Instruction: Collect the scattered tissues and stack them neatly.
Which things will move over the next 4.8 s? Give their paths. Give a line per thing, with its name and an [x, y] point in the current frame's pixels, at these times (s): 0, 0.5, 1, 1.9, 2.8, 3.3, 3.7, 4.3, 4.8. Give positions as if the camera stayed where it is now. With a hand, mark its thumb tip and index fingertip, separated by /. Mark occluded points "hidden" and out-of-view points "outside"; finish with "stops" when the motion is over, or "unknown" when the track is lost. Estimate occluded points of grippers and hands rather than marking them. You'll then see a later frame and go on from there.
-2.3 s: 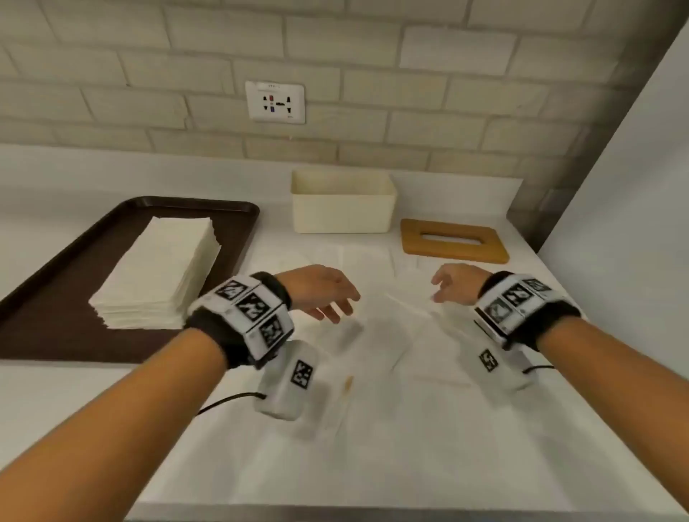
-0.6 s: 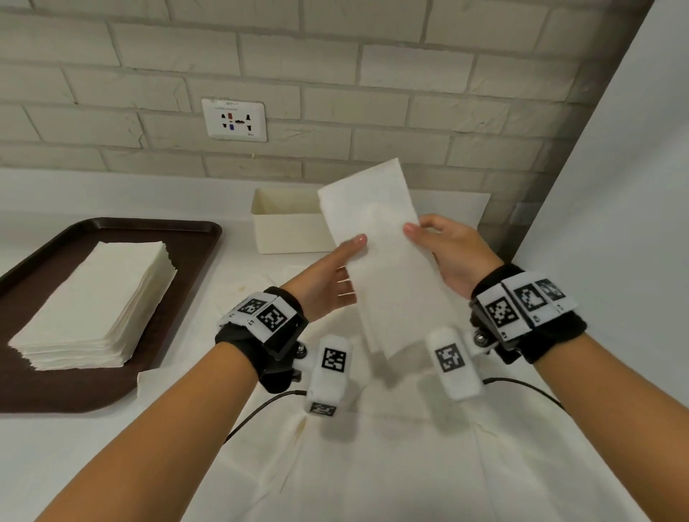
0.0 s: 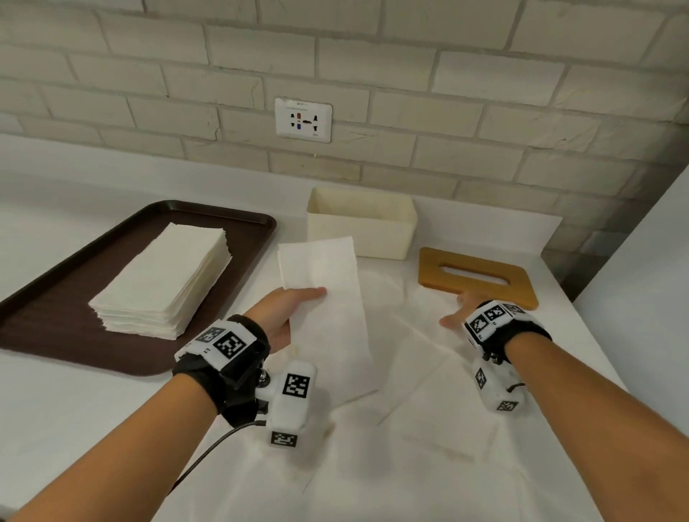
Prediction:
white tissue bunch: [328, 317] [360, 307] [464, 323] [443, 328] [474, 331] [472, 337] [465, 341] [465, 336] [450, 317]
white tissue: [431, 317] [424, 247] hidden hidden hidden hidden hidden hidden hidden
white tissue: hidden hidden hidden [563, 424] [507, 326] hidden hidden hidden hidden
left hand: [326, 292]/[334, 291] [353, 273]/[364, 274] [441, 247]/[489, 281] [449, 294]/[450, 297] [459, 276]/[485, 291] [470, 290]/[491, 302] [481, 290]/[491, 297] [447, 264]/[476, 287] [458, 281]/[455, 280]
right hand: [438, 320]/[460, 302] [441, 237]/[440, 228] [480, 300]/[478, 286] [575, 422]/[610, 432] [531, 306]/[521, 288] [497, 311]/[502, 307] [484, 299]/[488, 286] [484, 291]/[503, 271] [464, 278]/[486, 260]

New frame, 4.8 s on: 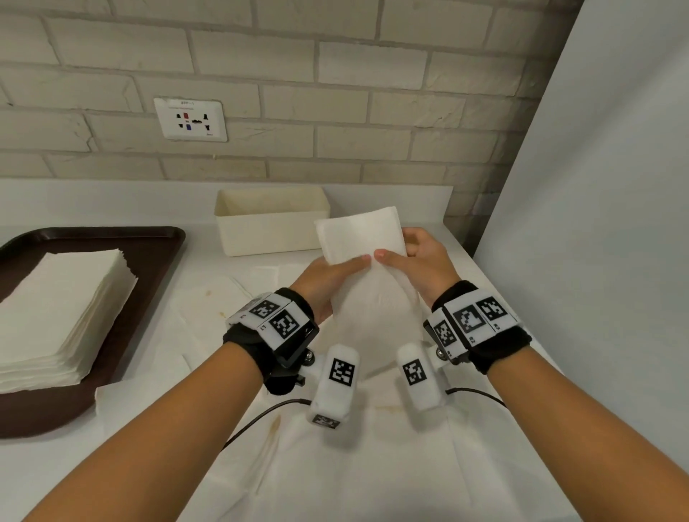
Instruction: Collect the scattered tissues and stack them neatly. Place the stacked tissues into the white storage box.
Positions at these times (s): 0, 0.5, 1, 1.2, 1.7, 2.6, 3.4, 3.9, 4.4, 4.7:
white tissue bunch: [369, 288] [317, 247] [324, 333] [325, 341] [324, 321] [325, 325] [288, 155] hidden hidden hidden
left hand: [369, 254]/[368, 254] [281, 238]/[286, 227] [288, 350]/[288, 327] [292, 351]/[290, 332] [288, 330]/[285, 316] [293, 337]/[286, 322] [247, 162]/[243, 164] [242, 214]/[236, 214] [254, 202]/[242, 207] [342, 192]/[339, 198]
right hand: [374, 251]/[392, 232] [372, 283]/[370, 265] [363, 336]/[364, 311] [364, 349]/[359, 327] [359, 318]/[362, 311] [359, 330]/[356, 313] [317, 157]/[321, 162] [302, 203]/[310, 196] [309, 187]/[319, 183] [404, 227]/[411, 226]

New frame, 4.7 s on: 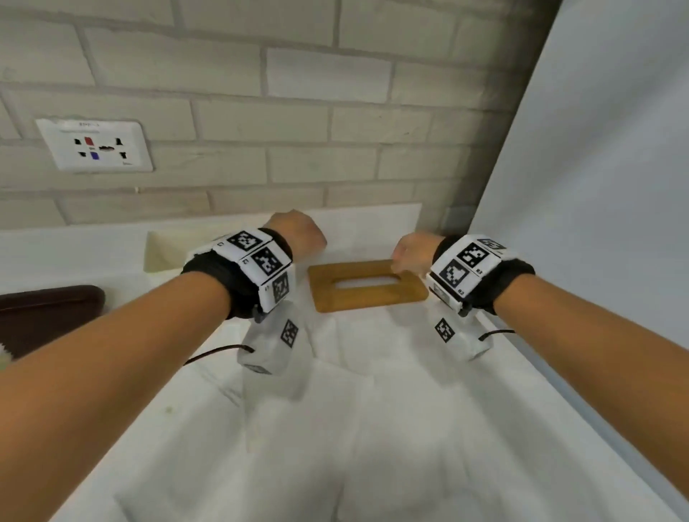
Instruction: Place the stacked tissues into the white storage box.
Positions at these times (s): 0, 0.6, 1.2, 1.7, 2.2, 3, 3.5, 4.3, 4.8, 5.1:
white tissue bunch: hidden [480, 406] [487, 368] [418, 361] [408, 373] [404, 380] [393, 343] [423, 353] [417, 343] [391, 339]
white tissue: hidden hidden hidden [523, 451] [521, 433] [510, 311] [454, 390] hidden hidden hidden
left hand: [316, 234]/[311, 238] [444, 365]/[435, 365] [485, 330]/[479, 335] [416, 319]/[414, 313] [403, 324]/[402, 322] [395, 331]/[407, 338] [387, 310]/[407, 311] [395, 308]/[401, 305] [373, 263]/[424, 286] [399, 311]/[384, 305]
right hand: [392, 267]/[396, 261] [501, 388]/[532, 377] [502, 334]/[496, 321] [531, 422]/[561, 394] [538, 406]/[544, 399] [536, 276]/[525, 257] [463, 353]/[455, 332] [465, 311]/[460, 304] [432, 302]/[430, 296] [448, 325]/[459, 339]

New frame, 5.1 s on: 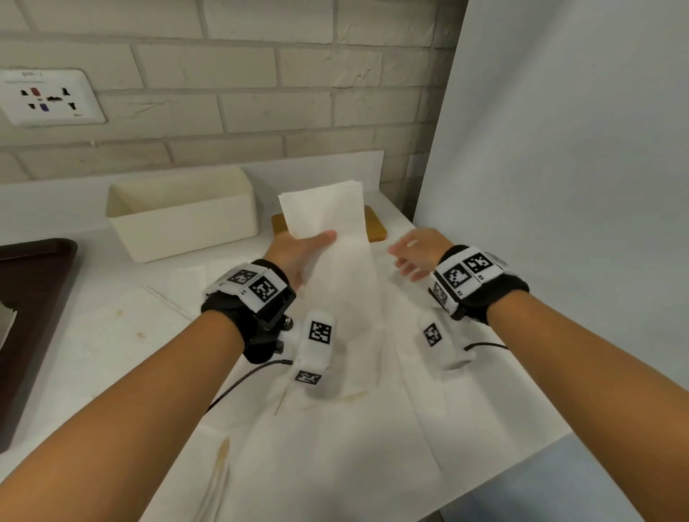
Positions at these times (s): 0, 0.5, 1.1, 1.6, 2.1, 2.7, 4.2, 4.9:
white tissue bunch: [336, 264] [289, 260] [305, 267] [312, 269] [292, 275] [310, 272] [268, 332] [266, 324]
white tissue: hidden [407, 313] [392, 213] [399, 157] [359, 290] [341, 201] hidden hidden
left hand: [336, 234]/[328, 233] [287, 233]/[283, 231] [281, 225]/[292, 232] [275, 228]/[291, 234] [273, 236]/[300, 237] [295, 233]/[307, 233] [231, 341]/[218, 314] [223, 333]/[221, 308]
right hand: [386, 248]/[395, 258] [404, 303]/[425, 281] [425, 190]/[424, 183] [429, 180]/[422, 177] [372, 291]/[368, 286] [368, 194]/[365, 194] [295, 304]/[303, 281] [298, 327]/[296, 299]

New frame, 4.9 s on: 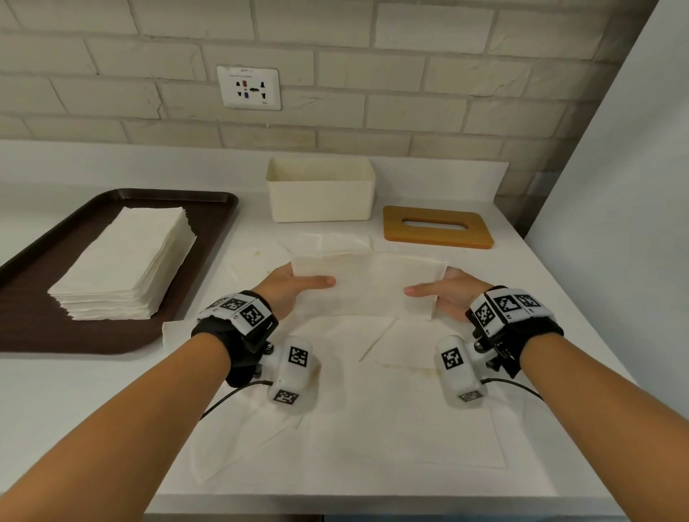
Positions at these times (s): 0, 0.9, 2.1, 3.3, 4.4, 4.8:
white tissue bunch: [368, 286] [369, 262] [383, 228] [402, 258] [368, 136] [317, 161]
left hand: [334, 283]/[337, 263] [340, 271]/[332, 259] [382, 275]/[370, 258] [367, 263]/[364, 256] [340, 155]/[335, 144] [291, 164]/[280, 165]
right hand: [397, 294]/[395, 275] [399, 261]/[404, 256] [395, 200]/[390, 180] [438, 263]/[436, 252] [399, 143]/[399, 137] unknown

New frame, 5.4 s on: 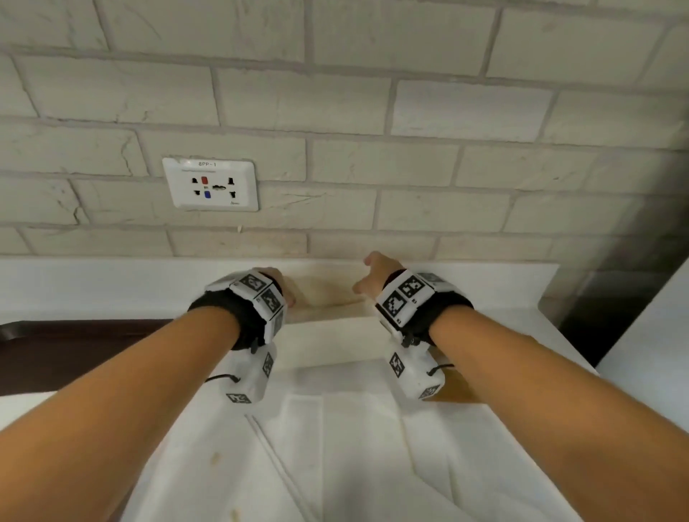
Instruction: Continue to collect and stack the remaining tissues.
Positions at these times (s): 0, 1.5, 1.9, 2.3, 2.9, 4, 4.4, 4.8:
white tissue bunch: hidden [273, 483] [268, 467] [340, 430] [488, 473] [402, 466] [405, 477] [402, 433]
white tissue: hidden [379, 500] [369, 437] [407, 410] hidden hidden hidden hidden
left hand: [292, 297]/[278, 294] [260, 453]/[249, 434] [245, 422]/[260, 415] [362, 373]/[371, 370] [500, 416]/[494, 414] [412, 425]/[388, 411] [406, 426]/[393, 415] [413, 395]/[396, 382]
right hand: [361, 291]/[366, 275] [388, 471]/[405, 488] [371, 409]/[379, 384] [428, 388]/[414, 352] [498, 444]/[491, 421] outside/[531, 492] outside/[544, 511] outside

